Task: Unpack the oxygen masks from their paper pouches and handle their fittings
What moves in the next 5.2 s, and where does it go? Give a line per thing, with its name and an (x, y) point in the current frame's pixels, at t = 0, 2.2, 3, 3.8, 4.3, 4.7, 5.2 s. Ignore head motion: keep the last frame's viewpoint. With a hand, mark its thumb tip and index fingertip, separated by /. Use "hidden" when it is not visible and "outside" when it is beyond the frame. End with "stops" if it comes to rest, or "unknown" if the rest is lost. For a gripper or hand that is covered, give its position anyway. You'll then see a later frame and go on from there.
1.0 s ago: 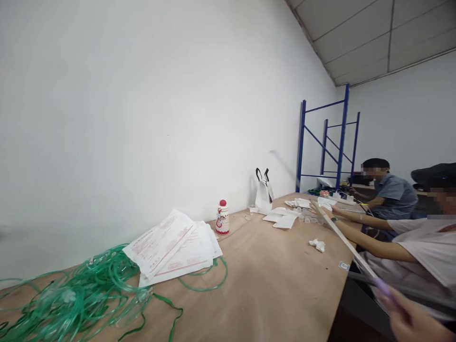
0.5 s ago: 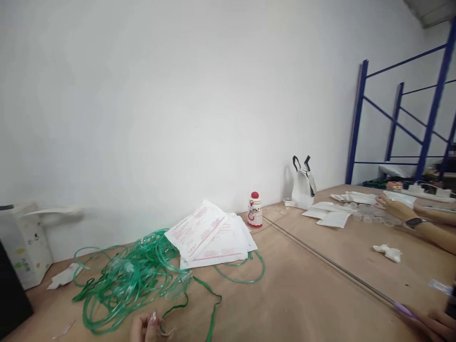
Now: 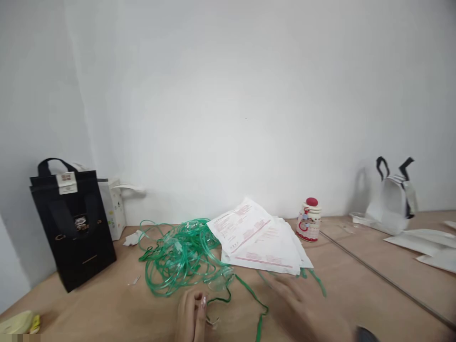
stack of white paper pouches: (258, 239) (266, 247) (275, 249) stops
clear green oxygen mask: (217, 278) (217, 278) (217, 278) (217, 278) (217, 278) (217, 278) (238, 296)
clear green oxygen mask: hidden hidden hidden (225, 227) (225, 230) (224, 232) (230, 215)
green oxygen tubing: (313, 277) (313, 277) (223, 218) (221, 171) (222, 234) (230, 197) (263, 126)
left hand: (202, 295)/(206, 299) (196, 287)/(199, 289) (191, 283)/(195, 285) (197, 287)/(200, 289) (197, 283)/(202, 288) (200, 289)/(204, 292) (251, 331)/(249, 285)

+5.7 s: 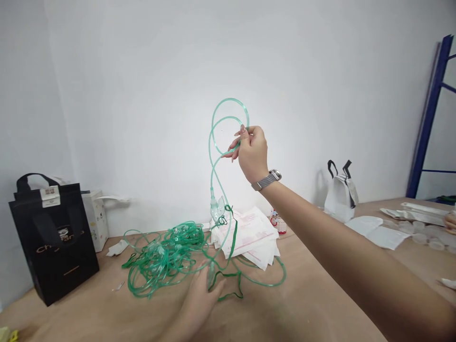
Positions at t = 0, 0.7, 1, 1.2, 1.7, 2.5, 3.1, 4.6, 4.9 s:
clear green oxygen mask: (212, 280) (205, 270) stops
clear green oxygen mask: (217, 209) (141, 211) (169, 213) (179, 217) (166, 219) (197, 227) (205, 233) (210, 219) (209, 227)
green oxygen tubing: (227, 133) (218, 215) (199, 250) (200, 267) (186, 257) (203, 272) (218, 284) stops
green elastic strap: (229, 233) (128, 202) (160, 222) (167, 221) (150, 221) (212, 207) (219, 215) (231, 226) (223, 235)
right hand: (243, 126)/(241, 134) (235, 202)/(234, 210) (214, 221)/(209, 220) (189, 235)/(190, 249) (180, 243)/(186, 272) (215, 213)/(209, 237) (214, 216)/(203, 216) (231, 217)/(221, 206) (223, 217)/(216, 213)

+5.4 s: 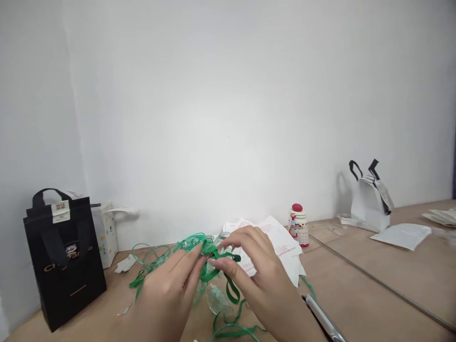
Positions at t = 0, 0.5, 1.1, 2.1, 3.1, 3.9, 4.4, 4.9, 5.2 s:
clear green oxygen mask: (214, 255) (216, 261) (202, 252) (224, 254) (220, 247) (222, 232) (213, 231) (215, 240) (219, 233)
green elastic strap: (227, 271) (221, 281) (203, 277) (221, 279) (232, 291) (226, 282) (233, 271) (231, 283) (230, 287)
left hand: (199, 262)/(203, 248) (208, 269)/(214, 275) (182, 253)/(187, 252) (205, 260)/(205, 248) (218, 273)/(219, 293) (220, 268)/(218, 278) (225, 246)/(224, 258) (231, 251)/(228, 273) (230, 252)/(225, 274)
right hand: (222, 252)/(222, 248) (224, 259)/(220, 270) (230, 261)/(231, 285) (242, 234)/(248, 264) (238, 242)/(243, 262) (237, 228)/(235, 238) (231, 232)/(226, 241) (232, 231)/(231, 250) (235, 227)/(236, 244)

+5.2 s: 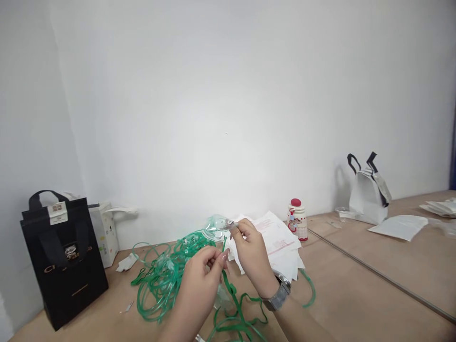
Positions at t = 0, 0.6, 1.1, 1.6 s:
clear green oxygen mask: (217, 230) (224, 241) (215, 255) (211, 279)
green elastic strap: (228, 283) (230, 327) stops
left hand: (228, 248)/(223, 270) (219, 257)/(222, 270) (216, 251)/(217, 247) (200, 259)/(211, 259)
right hand: (233, 224)/(234, 240) (236, 229)/(233, 237) (216, 243)/(224, 253) (206, 262)/(218, 268)

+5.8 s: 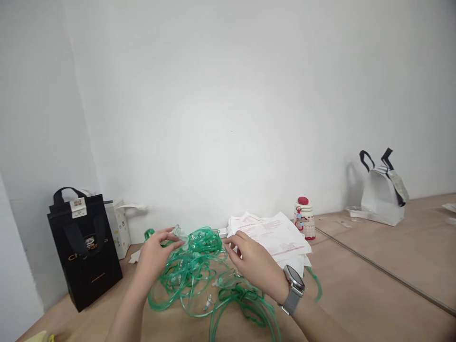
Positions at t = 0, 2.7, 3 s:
clear green oxygen mask: (230, 283) (205, 295) (231, 260)
left hand: (182, 238)/(179, 241) (175, 245)/(179, 252) (195, 243)/(200, 251)
right hand: (229, 247)/(222, 245) (229, 316)/(248, 331) (253, 271)/(273, 303)

